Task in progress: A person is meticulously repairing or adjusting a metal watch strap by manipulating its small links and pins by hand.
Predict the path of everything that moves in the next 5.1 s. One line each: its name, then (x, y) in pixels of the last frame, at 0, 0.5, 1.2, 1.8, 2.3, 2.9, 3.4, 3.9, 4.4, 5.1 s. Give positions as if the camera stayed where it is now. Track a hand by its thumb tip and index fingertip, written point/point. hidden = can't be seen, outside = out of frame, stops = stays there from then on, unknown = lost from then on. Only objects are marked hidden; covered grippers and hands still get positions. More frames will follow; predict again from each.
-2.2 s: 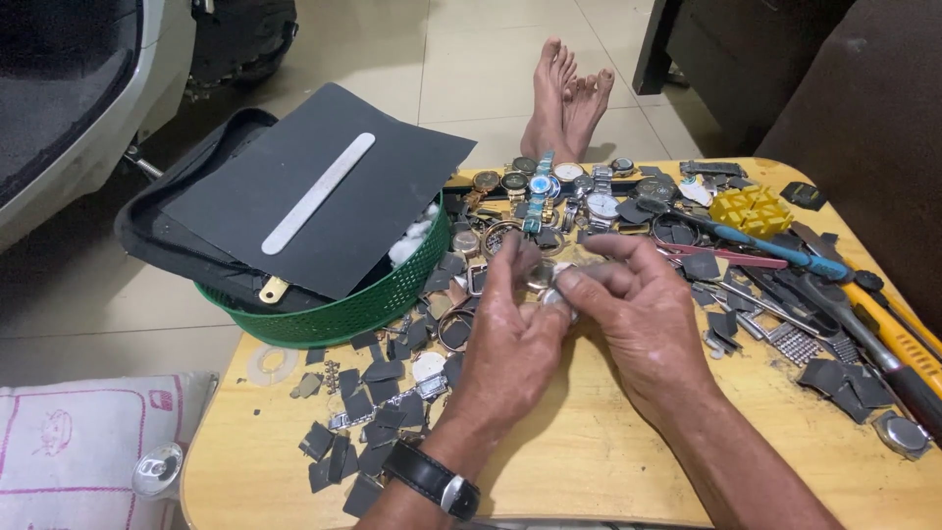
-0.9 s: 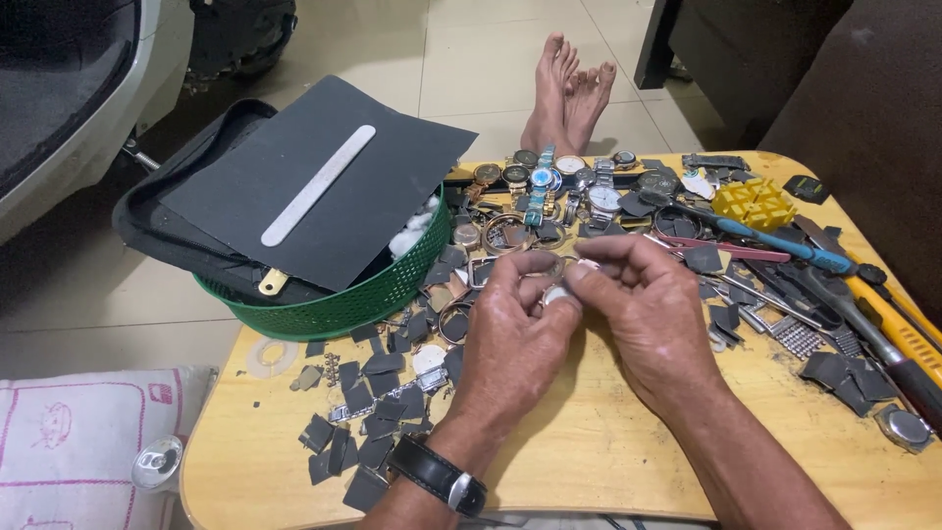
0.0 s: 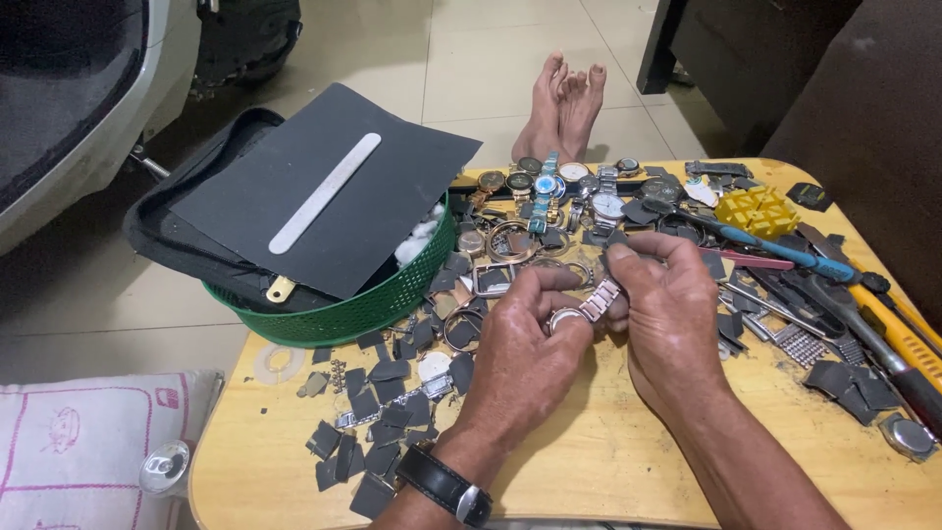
rose-gold metal link wristwatch: (584, 311) (581, 305) (564, 284) (578, 291) (574, 296) (574, 305) (583, 306) (578, 296) (548, 306) (567, 312)
left hand: (573, 330)/(575, 282) (584, 318)/(590, 302) (560, 292)/(580, 284) (567, 306)/(582, 275) (576, 316)/(583, 305) (577, 322)/(591, 317) (576, 324)/(590, 317) (578, 315)/(590, 307) (578, 307)/(584, 276) (586, 330)/(547, 244)
right hand: (614, 253)/(630, 239) (622, 258)/(631, 235) (578, 274)/(578, 254) (594, 254)/(605, 242) (585, 265)/(610, 237) (583, 266)/(601, 242) (609, 253)/(615, 239) (611, 245)/(625, 238) (562, 265)/(584, 249) (572, 266)/(598, 241)

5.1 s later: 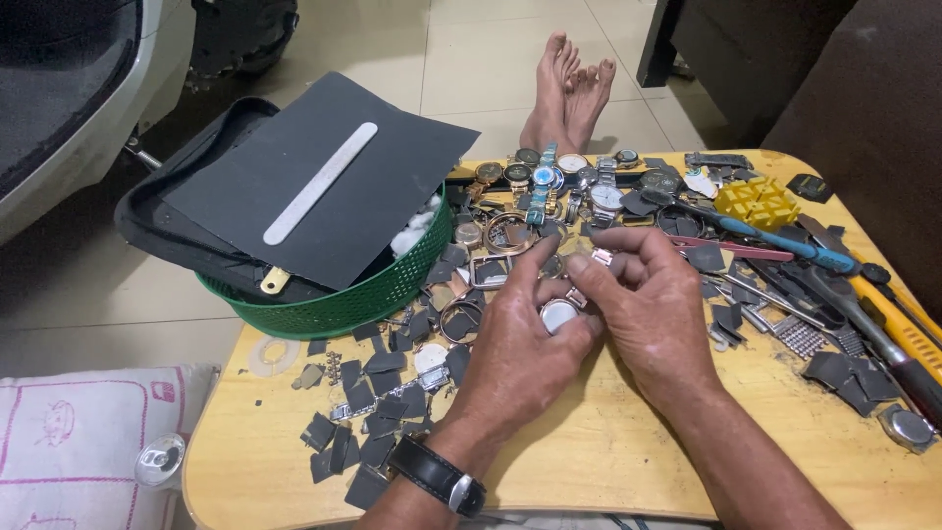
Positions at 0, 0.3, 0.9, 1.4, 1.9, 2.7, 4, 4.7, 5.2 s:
rose-gold metal link wristwatch: (567, 306) (565, 309) (575, 311) (580, 300) (554, 301) (577, 291) (572, 283) (566, 289) (582, 286)
small dark sandpaper piece: hidden hidden (609, 244) (611, 238) (602, 251) (587, 271) (584, 269) (592, 266) (598, 264)
left hand: (585, 325)/(546, 238) (587, 329)/(546, 242) (579, 336)/(559, 242) (582, 317)/(582, 273) (560, 289)/(574, 253) (570, 299)/(583, 267) (575, 294)/(584, 269) (572, 291)/(579, 268) (572, 303)/(576, 273)
right hand: (571, 260)/(598, 235) (569, 272)/(594, 240) (595, 263)/(615, 228) (625, 234)/(632, 234) (566, 255)/(580, 245) (602, 242)/(618, 235) (596, 249)/(619, 236) (582, 255)/(610, 234) (612, 236)/(623, 234)

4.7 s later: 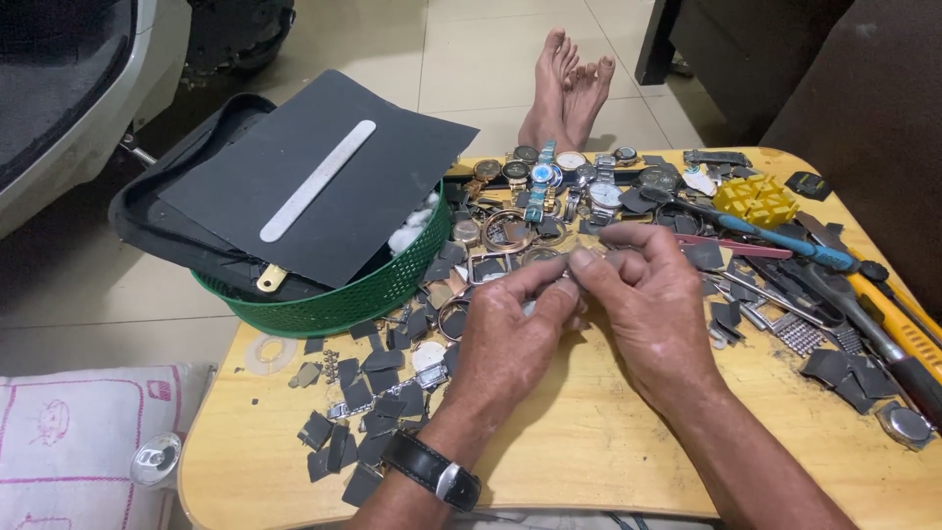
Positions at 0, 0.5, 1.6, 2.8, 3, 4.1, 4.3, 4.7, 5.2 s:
rose-gold metal link wristwatch: (564, 286) (580, 283) (570, 286) (575, 283) (572, 280) (574, 265) (582, 283) (582, 287) (592, 287)
left hand: (569, 289)/(577, 265) (569, 300)/(574, 270) (583, 291)/(578, 271) (578, 298)/(587, 307) (573, 291)/(583, 302) (570, 284)/(579, 277) (584, 290)/(589, 287) (583, 295)/(592, 297) (588, 293)/(599, 312)
right hand: (580, 252)/(608, 231) (610, 233)/(621, 231) (598, 254)/(595, 236) (595, 268)/(605, 231) (590, 266)/(591, 237) (591, 271)/(593, 230) (593, 258)/(598, 244) (586, 261)/(591, 244) (597, 248)/(603, 240)

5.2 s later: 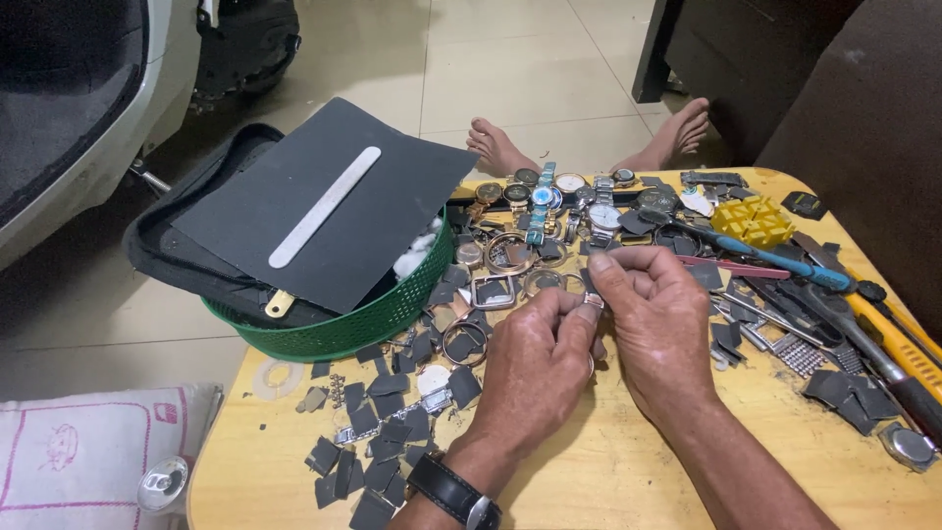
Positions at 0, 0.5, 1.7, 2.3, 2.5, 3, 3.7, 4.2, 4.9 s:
rose-gold metal link wristwatch: (593, 306) (582, 316) (565, 319) (581, 322) (586, 324) (579, 311) (581, 304) (586, 296) (568, 309)
left hand: (589, 313)/(601, 332) (578, 309)/(590, 324) (553, 304)/(559, 279) (574, 317)/(565, 273) (577, 322)/(563, 280) (560, 320)/(570, 282) (577, 312)/(580, 309) stops
right hand: (597, 268)/(603, 259) (582, 284)/(582, 264) (577, 288)/(575, 293) (587, 286)/(598, 274) (588, 296)/(594, 256) (593, 285)/(591, 264) (602, 281)/(612, 246) (613, 261)/(621, 247) (588, 281)/(601, 251)

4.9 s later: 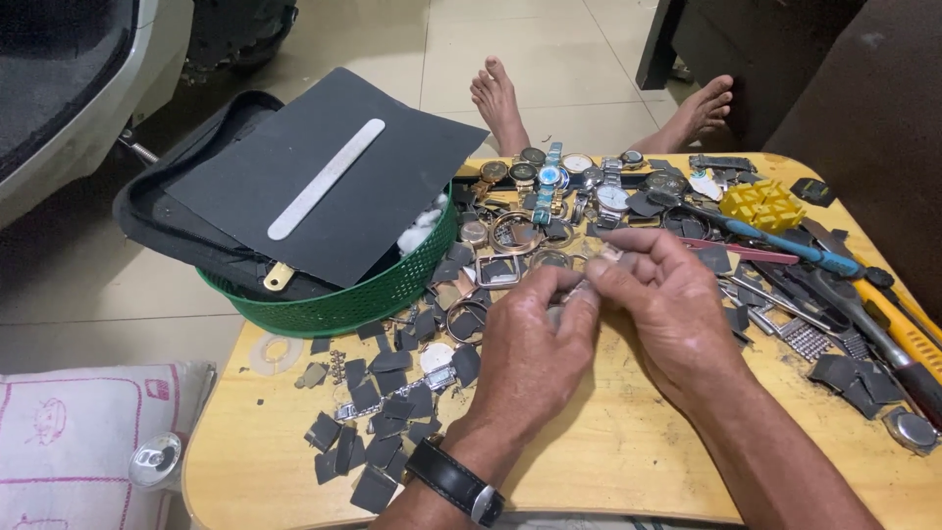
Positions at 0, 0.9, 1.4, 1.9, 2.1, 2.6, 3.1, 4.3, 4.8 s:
rose-gold metal link wristwatch: (575, 291) (562, 299) (564, 298) (577, 302) (570, 302) (590, 302) stops
left hand: (585, 298)/(595, 292) (584, 310)/(588, 284) (589, 309)/(576, 267) (600, 312)/(571, 258) (595, 312)/(564, 258) (603, 320)/(578, 263) (602, 320)/(592, 276) (596, 321)/(606, 303) (600, 320)/(608, 307)
right hand: (597, 263)/(610, 234) (588, 261)/(597, 257) (579, 260)/(606, 240) (603, 257)/(622, 242) (581, 267)/(611, 239) (625, 247)/(640, 234) (611, 259)/(631, 234) (619, 260)/(633, 239) (610, 267)/(625, 237)

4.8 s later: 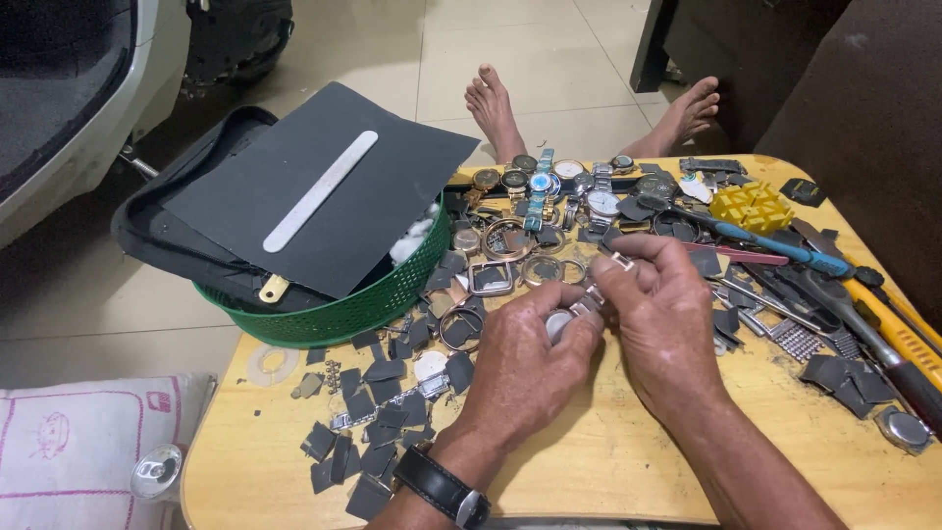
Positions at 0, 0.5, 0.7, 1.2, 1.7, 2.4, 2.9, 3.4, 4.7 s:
left hand: (590, 325)/(598, 311) (591, 317)/(598, 308) (592, 322)/(603, 313) (589, 316)/(596, 309) (588, 315)/(594, 306) (592, 318)/(581, 267) (596, 325)/(565, 254) (600, 334)/(582, 272) (597, 319)/(594, 301)
right hand: (599, 272)/(614, 242) (603, 275)/(616, 238) (619, 262)/(627, 245) (602, 275)/(616, 240) (608, 271)/(609, 244) (592, 280)/(601, 251) (593, 274)/(605, 244) (614, 263)/(627, 242) (610, 273)/(629, 229)

